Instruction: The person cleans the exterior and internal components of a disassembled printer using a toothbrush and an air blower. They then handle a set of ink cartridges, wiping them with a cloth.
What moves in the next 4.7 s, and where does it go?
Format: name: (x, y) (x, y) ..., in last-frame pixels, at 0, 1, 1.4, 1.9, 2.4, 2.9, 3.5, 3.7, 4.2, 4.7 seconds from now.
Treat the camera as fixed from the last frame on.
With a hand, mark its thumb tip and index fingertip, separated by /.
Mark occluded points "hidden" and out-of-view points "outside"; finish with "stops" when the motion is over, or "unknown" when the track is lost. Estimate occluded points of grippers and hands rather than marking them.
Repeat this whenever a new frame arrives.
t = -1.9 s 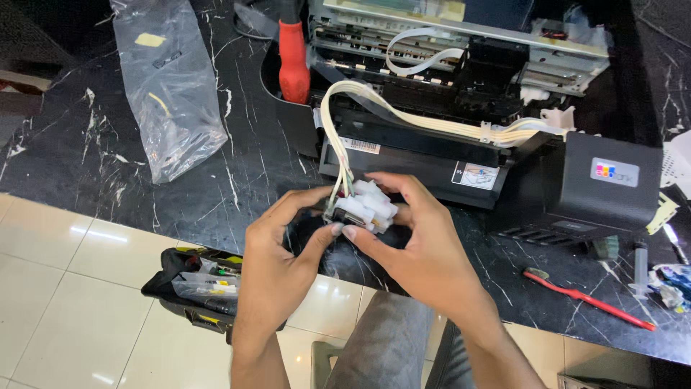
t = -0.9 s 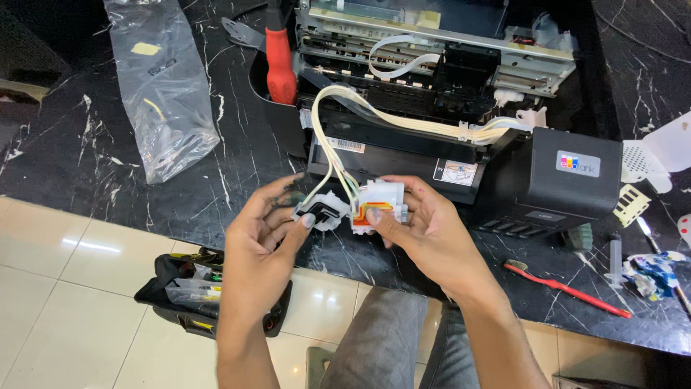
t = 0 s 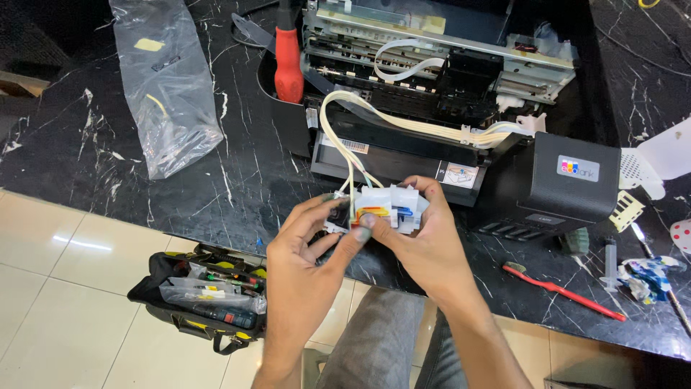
bunch of white ink cartridges with tubes: (376, 211) (372, 208) (366, 212) (375, 210) (371, 202) (363, 205) (373, 205) (380, 203) (372, 210) (378, 216)
left hand: (361, 233)/(347, 202) (327, 219)/(323, 206) (338, 219)/(333, 198) (361, 232)/(342, 196) (353, 227)/(330, 192) (359, 225)/(327, 191) (352, 224)/(340, 187) (344, 221)/(332, 186) (347, 224)/(348, 199) (351, 230)/(357, 203)
right hand: (368, 220)/(398, 189) (402, 188)/(405, 184) (361, 204)/(382, 185) (360, 212)/(392, 181) (408, 179)/(401, 170) (387, 197)/(386, 186) (394, 200)/(382, 200) (415, 191)/(404, 186) (397, 205)/(382, 202) (372, 221)/(381, 194)

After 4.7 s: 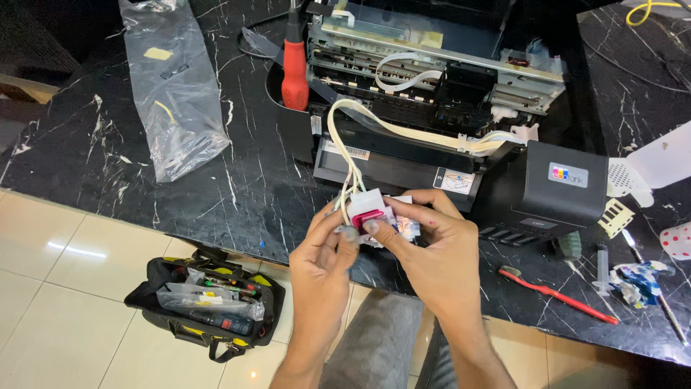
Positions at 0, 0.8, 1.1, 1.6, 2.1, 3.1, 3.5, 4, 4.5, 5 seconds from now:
bunch of white ink cartridges with tubes: (378, 217) (369, 210) (368, 206) (385, 175) (385, 91) (385, 109) (404, 108) stops
red toothbrush: (557, 295) (557, 295) (557, 295) (557, 295) (557, 295) (557, 295) (557, 295) (557, 295) (549, 294) (594, 309)
left hand: (352, 231)/(357, 206) (348, 224)/(339, 202) (352, 226)/(336, 193) (366, 191)/(339, 155) (380, 119)/(361, 95) (397, 168)/(371, 130) (407, 204)/(409, 168) (578, 346)/(591, 309) (579, 320)/(602, 308) (599, 343)/(630, 348)
right hand: (372, 223)/(381, 197) (395, 212)/(406, 183) (382, 208)/(410, 172) (394, 176)/(409, 135) (391, 79)/(394, 48) (401, 94)/(397, 77) (459, 198)/(439, 163) (665, 341)/outside (671, 336)/outside (679, 317)/(648, 271)

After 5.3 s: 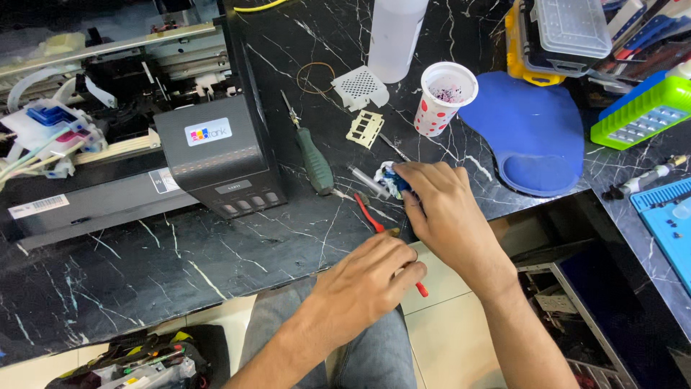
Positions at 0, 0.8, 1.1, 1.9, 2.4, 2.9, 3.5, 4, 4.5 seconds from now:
red toothbrush: (389, 242) (470, 230) (684, 168) hidden hidden hidden hidden hidden hidden
small clear syringe: (369, 182) (369, 182) (369, 182) (369, 182) (369, 182) (371, 185) (416, 212) (518, 206) (465, 173)
thin metal tool: (395, 149) (395, 149) (395, 149) (395, 149) (395, 149) (395, 149) (395, 149) (395, 149) (478, 136)
left hand: (398, 263)/(408, 274) (483, 317)/(478, 313) (634, 283)/(619, 274) (579, 147)/(587, 116) (507, 188)/(515, 160) (342, 198)/(355, 171) (387, 214)/(396, 188) (449, 196)/(447, 188) (447, 192)/(451, 195)
right hand: (409, 195)/(393, 168) (487, 233)/(473, 188) outside outside (597, 82)/(656, 29) (374, 207)/(382, 189) (417, 230)/(430, 216) (512, 223)/(529, 209) (472, 198)/(487, 173)

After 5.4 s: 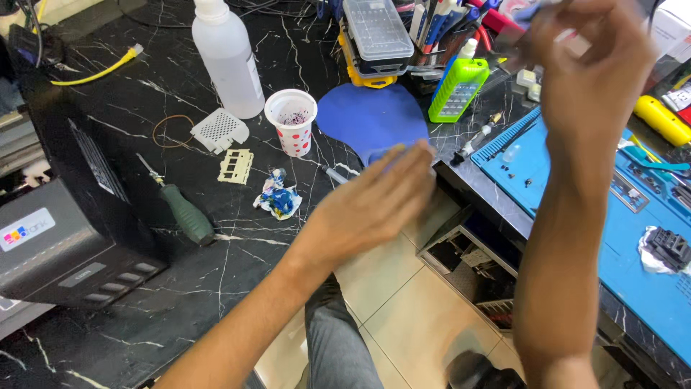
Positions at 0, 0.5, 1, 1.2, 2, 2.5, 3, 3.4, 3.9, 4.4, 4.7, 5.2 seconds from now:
crumpled ink-stained tissue: (278, 198) (278, 198) (278, 198) (278, 198) (281, 197) (282, 202) (289, 182) (284, 181) (279, 181) (289, 176) stops
cream slotted plastic piece: (235, 165) (235, 165) (235, 165) (235, 165) (235, 165) (235, 165) (242, 159) (242, 166) (222, 169) (197, 172) (195, 161) (188, 155)
white perforated plastic piece: (219, 131) (219, 131) (219, 131) (219, 131) (219, 131) (219, 131) (219, 131) (219, 131) (219, 131) (219, 131) (209, 122) (202, 120)
green-handled screwdriver: (187, 213) (187, 213) (187, 213) (187, 213) (187, 213) (187, 213) (187, 213) (187, 213) (187, 213) (162, 204) (152, 186) (147, 181)
left hand: (423, 203)/(432, 178) (387, 180)/(392, 152) (384, 186)/(386, 163) (379, 187)/(380, 164) (285, 205)/(265, 178) (283, 208)/(274, 186) (248, 178)/(230, 162) (240, 184)/(222, 165) (239, 174)/(193, 153) (235, 218)/(210, 206) (207, 206)/(197, 193) (201, 190)/(195, 182)

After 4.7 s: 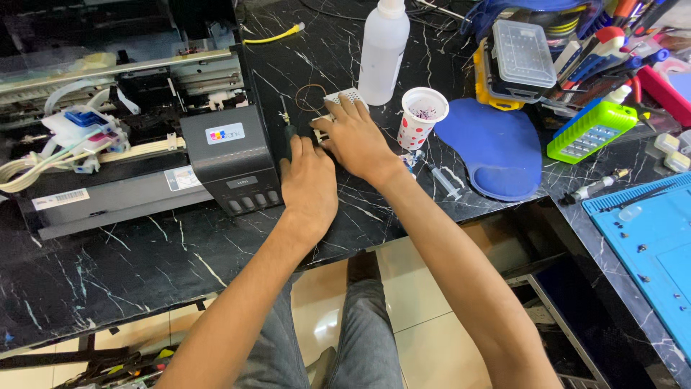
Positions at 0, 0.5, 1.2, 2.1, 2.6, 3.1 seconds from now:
blue mouse pad: (492, 146) (492, 146) (492, 146) (496, 136) (495, 137) (515, 144)
left hand: (320, 170)/(316, 156) (321, 154)/(318, 147) (410, 186)/(414, 174) (496, 184)/(499, 166) (513, 167)/(511, 151) (499, 165)/(522, 148)
right hand: (324, 146)/(316, 126) (330, 145)/(320, 113) (526, 187)/(541, 170) (520, 183)/(529, 169) (544, 184)/(566, 156) (540, 180)/(555, 165)

